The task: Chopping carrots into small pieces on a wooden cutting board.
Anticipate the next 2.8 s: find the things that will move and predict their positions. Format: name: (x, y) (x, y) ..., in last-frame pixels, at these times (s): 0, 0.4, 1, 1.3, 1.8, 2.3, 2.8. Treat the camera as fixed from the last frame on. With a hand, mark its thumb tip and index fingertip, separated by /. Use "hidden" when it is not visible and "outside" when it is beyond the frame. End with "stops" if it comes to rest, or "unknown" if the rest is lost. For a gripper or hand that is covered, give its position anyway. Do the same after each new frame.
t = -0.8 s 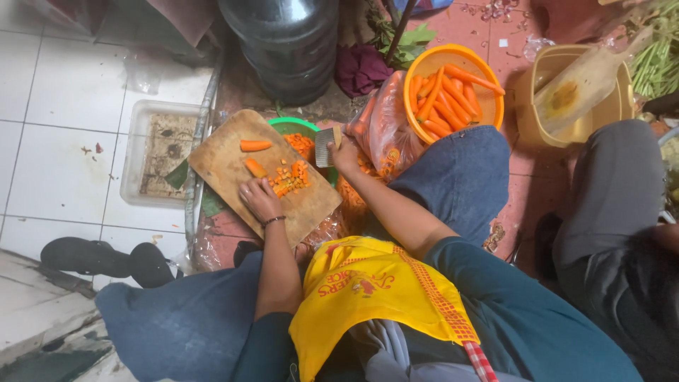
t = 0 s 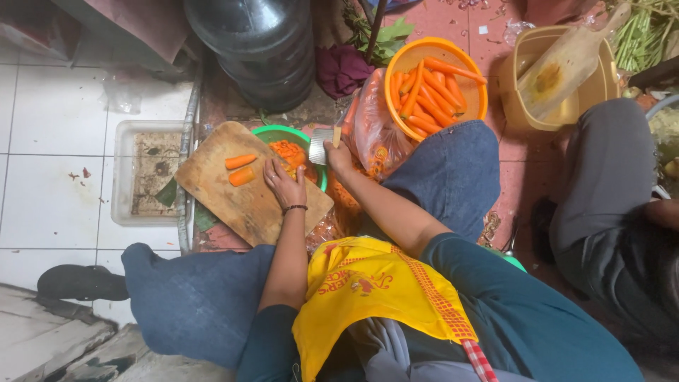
left hand: (300, 167)/(273, 158) (301, 150)/(283, 139) (297, 162)/(287, 159) (316, 187)/(287, 166) (309, 165)/(300, 154) (230, 197)/(207, 197) (246, 207)/(230, 205)
right hand: (326, 140)/(324, 141) (333, 137)/(325, 142) (338, 141)/(327, 145) (336, 142)/(329, 145) (334, 147)/(324, 154) (320, 159)/(326, 154) (322, 149)/(333, 143)

